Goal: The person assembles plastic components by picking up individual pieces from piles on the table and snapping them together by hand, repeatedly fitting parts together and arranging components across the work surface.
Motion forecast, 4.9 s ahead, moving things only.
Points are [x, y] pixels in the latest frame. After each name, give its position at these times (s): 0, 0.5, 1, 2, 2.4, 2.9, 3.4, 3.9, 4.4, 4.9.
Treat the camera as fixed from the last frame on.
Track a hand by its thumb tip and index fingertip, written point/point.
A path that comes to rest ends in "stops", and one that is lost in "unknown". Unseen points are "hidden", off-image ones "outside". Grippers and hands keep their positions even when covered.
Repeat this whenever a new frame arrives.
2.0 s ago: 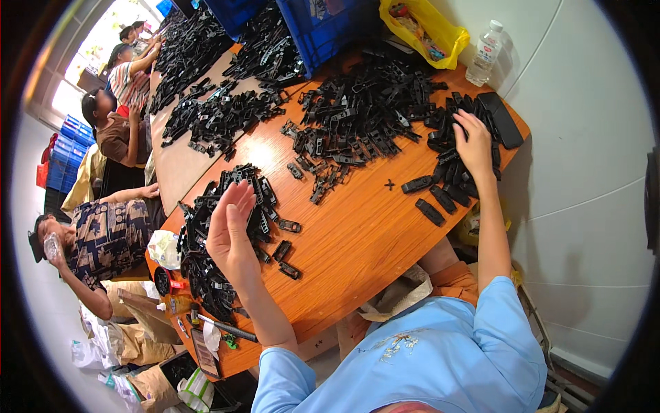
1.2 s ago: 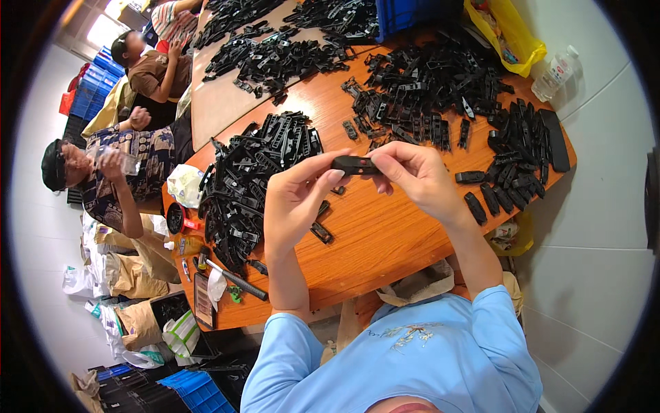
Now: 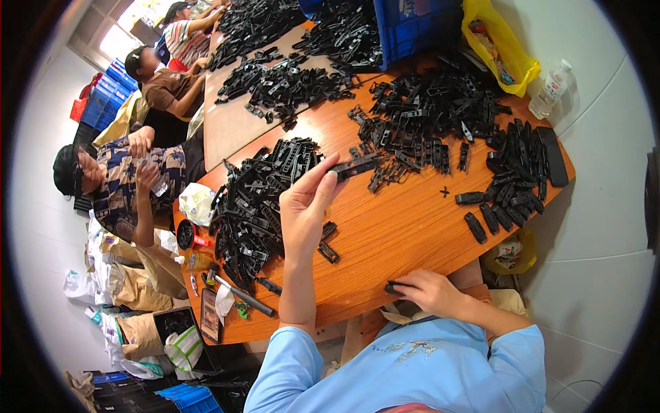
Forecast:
black plastic clip body: [356, 166] [386, 183] [387, 185] [394, 189] [397, 196] [394, 205] [452, 168] hidden hidden hidden
black plastic clip cover: [397, 288] [398, 201] [398, 198] [404, 191] [403, 200] [402, 208] [458, 170] hidden hidden hidden
black plastic clip body: hidden hidden hidden hidden hidden hidden hidden hidden [391, 184] [317, 167]
left hand: [334, 174]/[337, 155] [366, 190]/[368, 170] [368, 191]/[371, 172] [384, 201]/[382, 176] [381, 208]/[382, 183] [380, 218]/[384, 192] [382, 208]/[378, 172] [327, 183]/[329, 161] [360, 193]/[354, 155] [303, 169]/[306, 154]
right hand: [407, 296]/[400, 283] [415, 199]/[407, 211] [413, 198]/[407, 212] [403, 204]/[410, 187] [414, 214]/[408, 172] [413, 222]/[405, 198] [469, 182]/[471, 170] [473, 154]/[478, 148] [409, 189]/[405, 167] [339, 264]/[334, 250]

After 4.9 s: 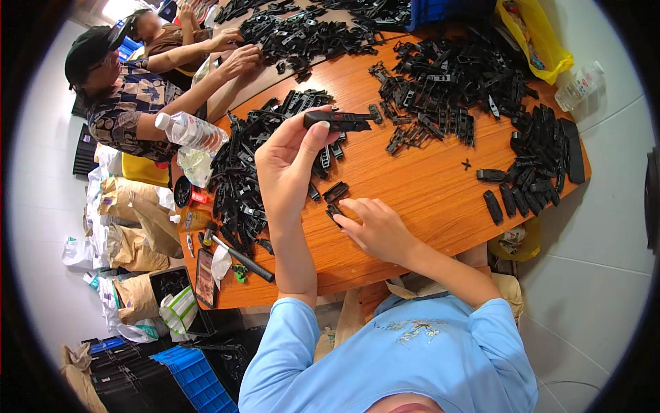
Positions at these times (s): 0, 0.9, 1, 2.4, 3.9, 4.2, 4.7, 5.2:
black plastic clip body: [337, 122] [387, 131] [388, 132] [408, 157] hidden hidden hidden hidden
black plastic clip cover: [336, 214] [408, 220] [415, 209] [423, 164] hidden hidden hidden hidden
black plastic clip body: hidden hidden hidden hidden hidden [432, 129] [400, 142] [343, 114]
left hand: [322, 123]/[326, 107] [360, 132]/[372, 118] [362, 135]/[374, 121] [398, 166]/[403, 140] [362, 139]/[368, 118] [346, 132]/[354, 115] [378, 140]/[380, 120] [316, 121]/[326, 104]
right hand: [347, 233]/[343, 217] [413, 237]/[412, 233] [419, 223]/[416, 222] [430, 176]/[431, 172] [543, 137]/[545, 130] [443, 138]/[447, 128] [426, 143]/[421, 132] [350, 197]/[350, 188]

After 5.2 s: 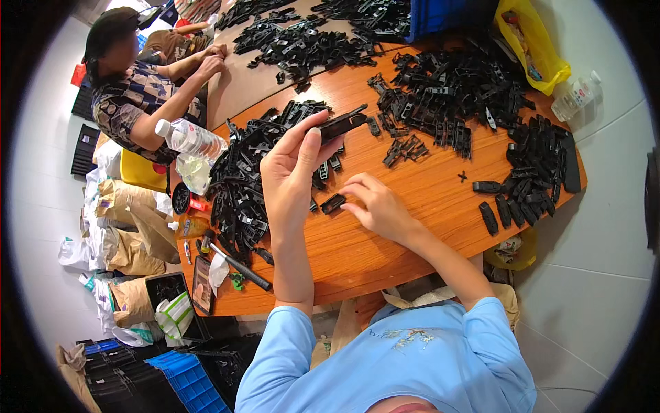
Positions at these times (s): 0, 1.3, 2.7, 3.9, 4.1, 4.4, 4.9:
black plastic clip body: [340, 124] [384, 137] [420, 193] [556, 168] hidden hidden hidden
black plastic clip cover: [333, 203] [405, 250] [437, 195] [556, 164] hidden hidden hidden
left hand: [314, 131]/[323, 114] [361, 141]/[371, 124] [411, 203]/[421, 178] [466, 198]/[468, 184] [462, 194]/[465, 182] stops
right hand: [346, 206]/[346, 197] [414, 251]/[417, 249] [434, 214]/[437, 188] [554, 162]/[558, 156] [536, 133]/[541, 122] [436, 105]/[427, 82] [443, 101]/[439, 85]

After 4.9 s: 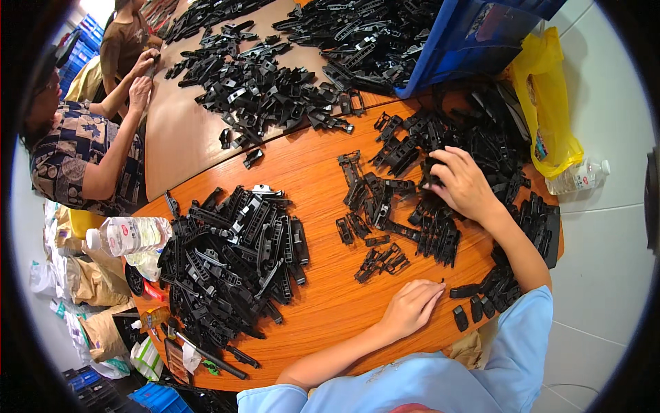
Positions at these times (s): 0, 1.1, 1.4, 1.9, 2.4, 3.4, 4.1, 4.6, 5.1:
small black plastic frame insert: hidden hidden hidden hidden hidden [392, 269] [382, 316] [393, 311] [373, 313]
left hand: [437, 295]/[442, 285] [440, 292]/[442, 284] [440, 291]/[442, 283] [438, 287]/[442, 278] [434, 282]/[439, 273] [353, 319]/[351, 310] [349, 316]/[357, 307] [364, 320]/[362, 305] [360, 316]/[353, 297]
right hand: [434, 188]/[435, 173] [387, 218]/[392, 195] [359, 240]/[369, 215] [372, 204]/[370, 188] [360, 211]/[361, 184] [397, 274]/[398, 272] [395, 318]/[391, 315] [402, 316]/[399, 310] [378, 324]/[373, 319]

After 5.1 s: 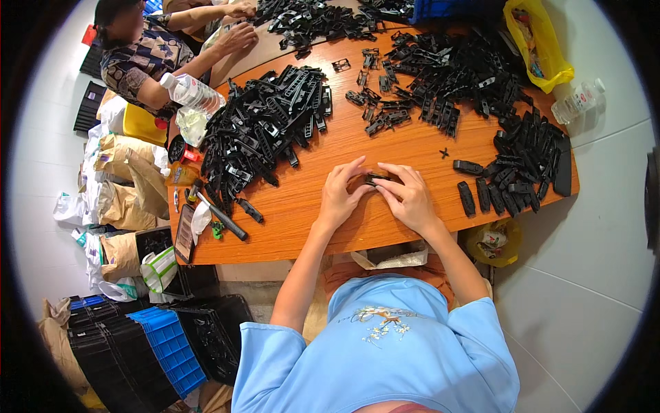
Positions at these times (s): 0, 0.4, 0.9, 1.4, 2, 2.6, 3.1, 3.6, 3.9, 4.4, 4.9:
black plastic clip cover: [373, 181] [371, 184] [407, 213] [464, 220] [449, 193] [430, 185] [427, 189] [430, 196] [423, 205] [408, 218] [398, 224]
small black plastic frame insert: [381, 179] [377, 181] [408, 208] [464, 217] [449, 192] [430, 183] hidden hidden hidden hidden hidden
black plastic clip body: hidden hidden hidden hidden [433, 155] [419, 171] [420, 181] [424, 191] [417, 201] [404, 215] [394, 222]
left hand: [369, 187]/[363, 157] [365, 187]/[366, 174] [396, 214]/[394, 206] [448, 111]/[436, 95] [417, 149]/[418, 138] [394, 166]/[399, 169] [397, 175]/[400, 176] [401, 186]/[402, 186] [403, 205]/[408, 189] [389, 214]/[397, 203] [376, 221]/[384, 213]
right hand: [384, 190]/[379, 181] [381, 197]/[377, 183] [417, 224]/[414, 212] [467, 231]/[468, 222] [455, 205]/[452, 202] [442, 190]/[435, 184] [441, 194]/[433, 188] [441, 204]/[435, 199] [431, 221]/[430, 209] [417, 229]/[416, 210] [409, 231]/[410, 206]

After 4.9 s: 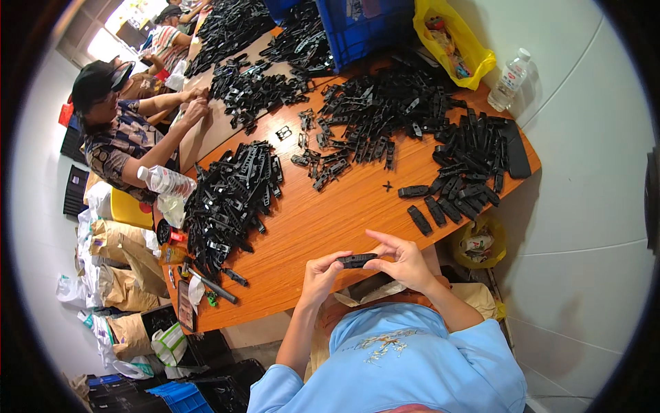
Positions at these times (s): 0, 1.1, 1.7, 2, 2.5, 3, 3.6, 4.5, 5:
black plastic clip cover: [360, 261] [435, 184] hidden hidden hidden hidden hidden hidden hidden
black plastic clip body: [356, 260] [433, 183] hidden hidden hidden hidden hidden hidden hidden
assembled black plastic clip: [414, 191] [414, 191] [414, 191] [415, 185] [420, 172] hidden hidden hidden hidden
left hand: [340, 263]/[348, 255] [337, 255]/[337, 240] [327, 249]/[323, 238] [332, 247]/[328, 236] [373, 193]/[368, 174] [337, 161]/[331, 146] [334, 172]/[329, 153] [319, 173]/[311, 157] [321, 168]/[311, 151]
right hand: [368, 264]/[365, 243] [445, 195]/[447, 183] [463, 159]/[473, 140] [410, 213]/[413, 193] [417, 195]/[419, 176] [375, 178]/[371, 154] [351, 168]/[338, 152] [340, 130]/[332, 122] [358, 135]/[347, 125]

